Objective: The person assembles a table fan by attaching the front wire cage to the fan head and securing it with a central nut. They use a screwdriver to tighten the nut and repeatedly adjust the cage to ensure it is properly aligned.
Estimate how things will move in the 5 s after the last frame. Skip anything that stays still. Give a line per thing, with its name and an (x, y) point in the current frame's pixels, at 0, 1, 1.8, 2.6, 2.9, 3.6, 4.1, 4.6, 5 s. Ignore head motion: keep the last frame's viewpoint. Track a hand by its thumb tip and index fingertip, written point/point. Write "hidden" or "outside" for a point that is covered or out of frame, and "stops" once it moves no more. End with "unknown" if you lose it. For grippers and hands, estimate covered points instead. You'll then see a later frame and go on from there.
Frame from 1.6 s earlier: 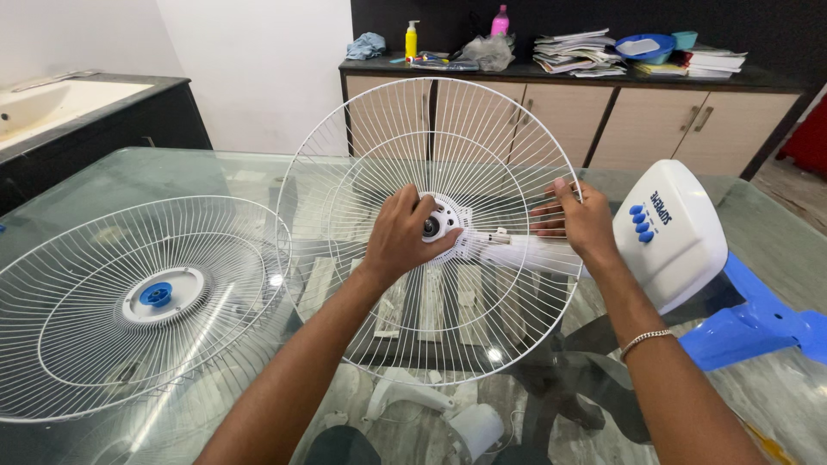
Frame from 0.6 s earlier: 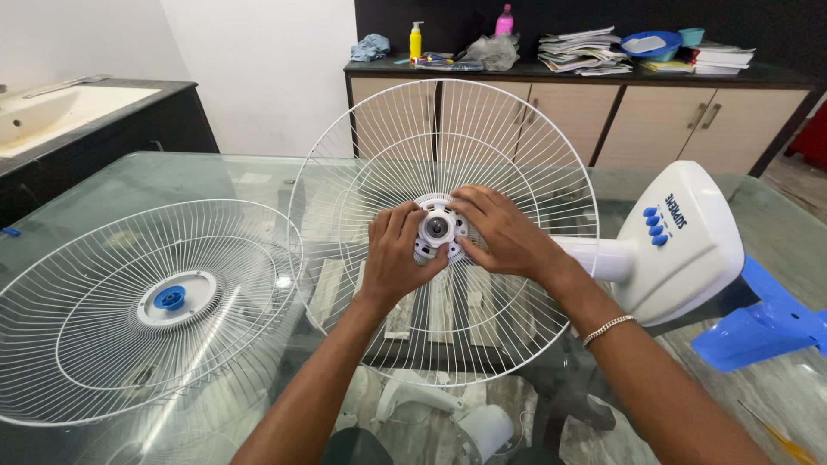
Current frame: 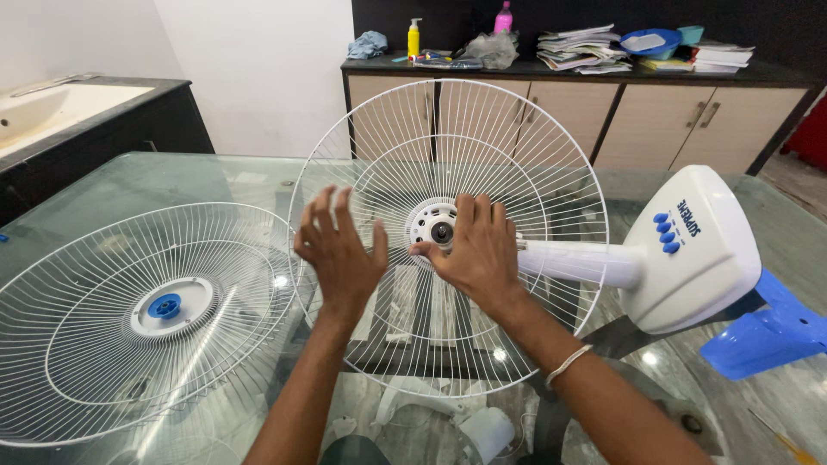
left hand: (377, 225)/(345, 193) (313, 221)/(291, 215) (310, 231)/(295, 234) (330, 215)/(298, 188) (423, 235)/(432, 214) (428, 238)/(432, 214) stops
right hand: (408, 252)/(462, 213) (410, 230)/(464, 233) (421, 229)/(455, 237) (420, 235)/(455, 238) (418, 237)/(455, 238) (430, 234)/(452, 237) (423, 241)/(452, 240) (424, 241)/(454, 243) (431, 242)/(456, 240)

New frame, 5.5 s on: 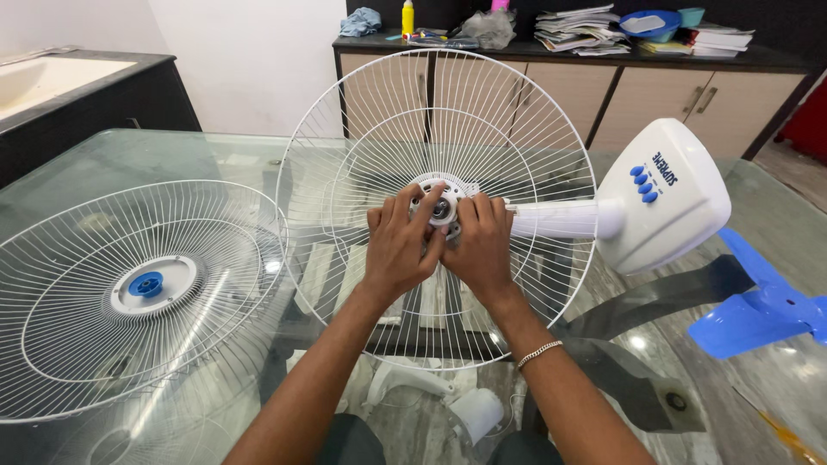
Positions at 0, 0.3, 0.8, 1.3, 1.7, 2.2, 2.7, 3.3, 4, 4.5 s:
left hand: (442, 232)/(438, 186) (451, 229)/(435, 186) (461, 223)/(430, 192) (463, 221)/(427, 198) (463, 223)/(430, 205) (463, 221)/(425, 207) (457, 226)/(423, 196) (441, 229)/(418, 196) (447, 231)/(417, 204) (448, 237)/(415, 210)
right hand: (437, 227)/(457, 217) (454, 240)/(462, 219) (554, 186)/(583, 155) (551, 200)/(575, 176) (554, 201)/(574, 189) (556, 208)/(578, 201) (556, 216)/(580, 205) (445, 225)/(438, 182) (455, 216)/(440, 194) (459, 212)/(450, 197)

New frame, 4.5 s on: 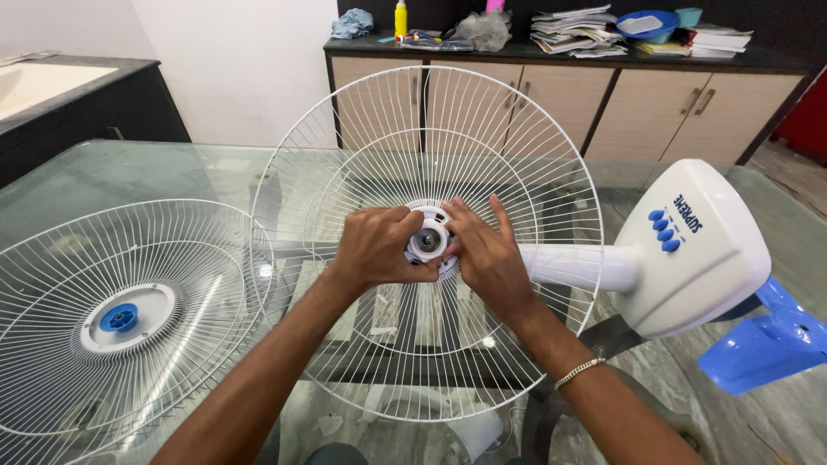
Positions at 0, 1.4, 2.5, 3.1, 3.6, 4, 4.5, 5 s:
left hand: (446, 266)/(410, 238) (457, 261)/(413, 241) (452, 257)/(411, 238) (448, 253)/(423, 192) (456, 245)/(442, 176) (453, 246)/(440, 183) (450, 265)/(417, 208) (445, 280)/(414, 227)
right hand: (457, 239)/(447, 224) (448, 228)/(425, 219) (452, 224)/(433, 199) (568, 193)/(599, 163) (564, 220)/(561, 196) (570, 230)/(564, 204) (595, 269)/(609, 239) (727, 413)/(746, 391)

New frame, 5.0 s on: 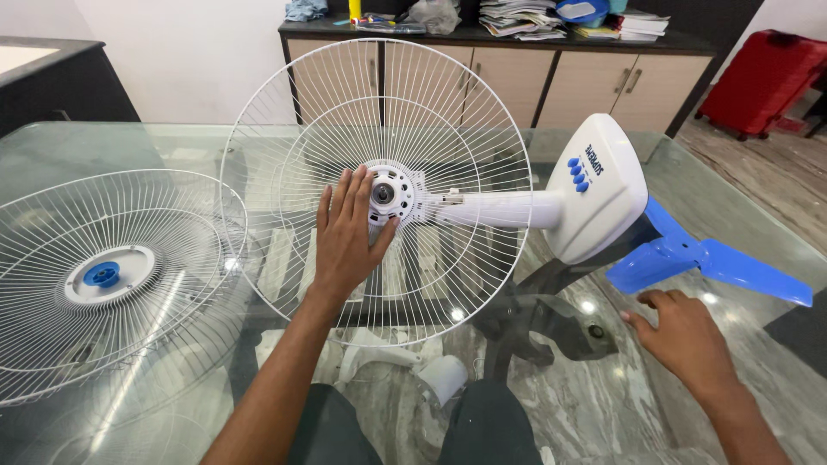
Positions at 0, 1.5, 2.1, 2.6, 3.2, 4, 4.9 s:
yellow screwdriver: hidden (490, 208) (420, 204) (426, 208) (424, 209) (411, 210) (422, 227)
right hand: (625, 315)/(640, 299) (480, 205)/(473, 201) (414, 211)/(416, 203) (414, 216)/(413, 209) (422, 210)/(417, 206) (414, 218)/(414, 214) (409, 227)/(415, 227)

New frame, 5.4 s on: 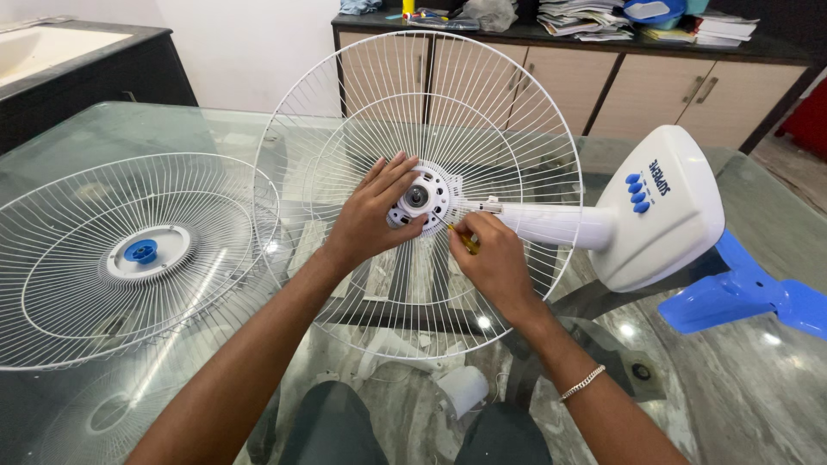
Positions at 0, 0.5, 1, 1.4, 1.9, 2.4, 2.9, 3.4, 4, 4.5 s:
yellow screwdriver: (461, 238) (460, 240) (479, 231) (468, 243) (436, 247) (453, 243) (435, 248) (429, 273) (442, 207) (436, 237)
left hand: (426, 220)/(419, 175) (429, 215)/(412, 176) (436, 217)/(414, 180) (427, 218)/(410, 183) (424, 220)/(409, 183) (420, 220)/(408, 183) (419, 224)/(397, 175) (408, 226)/(395, 174) (400, 217)/(402, 177) (400, 217)/(401, 178)
right hand: (452, 234)/(460, 232) (449, 235)/(460, 232) (460, 228)/(472, 226) (447, 244)/(467, 240) (462, 266)/(429, 246) (444, 247)/(455, 227) (431, 242)/(439, 247) (428, 261)/(434, 280) (446, 195)/(448, 213) (437, 221)/(441, 233)

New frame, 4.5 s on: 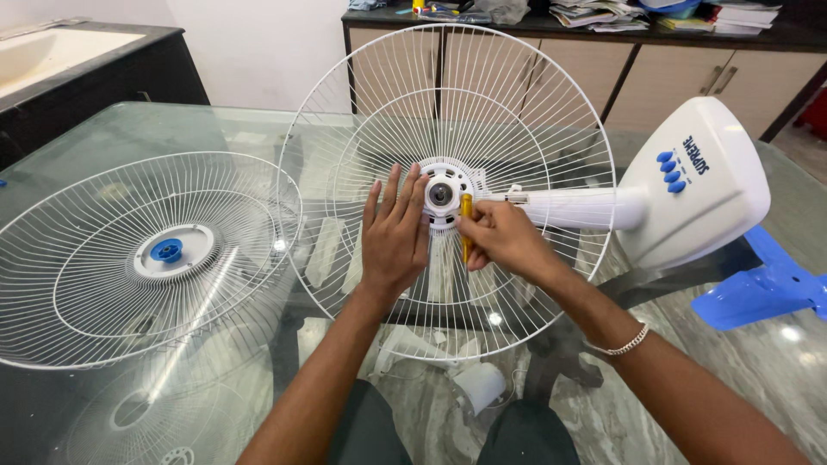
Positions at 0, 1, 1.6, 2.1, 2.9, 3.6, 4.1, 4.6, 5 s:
white table fan body with blue buttons: (629, 207) (629, 207) (629, 207) (629, 207) (629, 207) (618, 213) (616, 205) (613, 209) (613, 199)
white plastic lock nut: (441, 194) (441, 194) (441, 194) (441, 194) (445, 202) (447, 178) (452, 175) (446, 168) (448, 180)
yellow screwdriver: (465, 232) (531, 249) (650, 345) (660, 357) (643, 344) stops
left hand: (423, 213)/(423, 174) (441, 224)/(426, 181) (444, 220)/(427, 180) (443, 220)/(426, 179) (423, 179)/(430, 141) (428, 167)/(436, 139) (392, 156)/(440, 140) (412, 156)/(430, 130) (411, 174)/(418, 153)
right hand: (460, 216)/(464, 229) (523, 242)/(533, 250) (639, 333)/(663, 342) (643, 321)/(678, 334) (441, 229)/(463, 173) (433, 209)/(453, 164) (441, 204)/(458, 172) (435, 193)/(461, 175) (440, 208)/(466, 190)

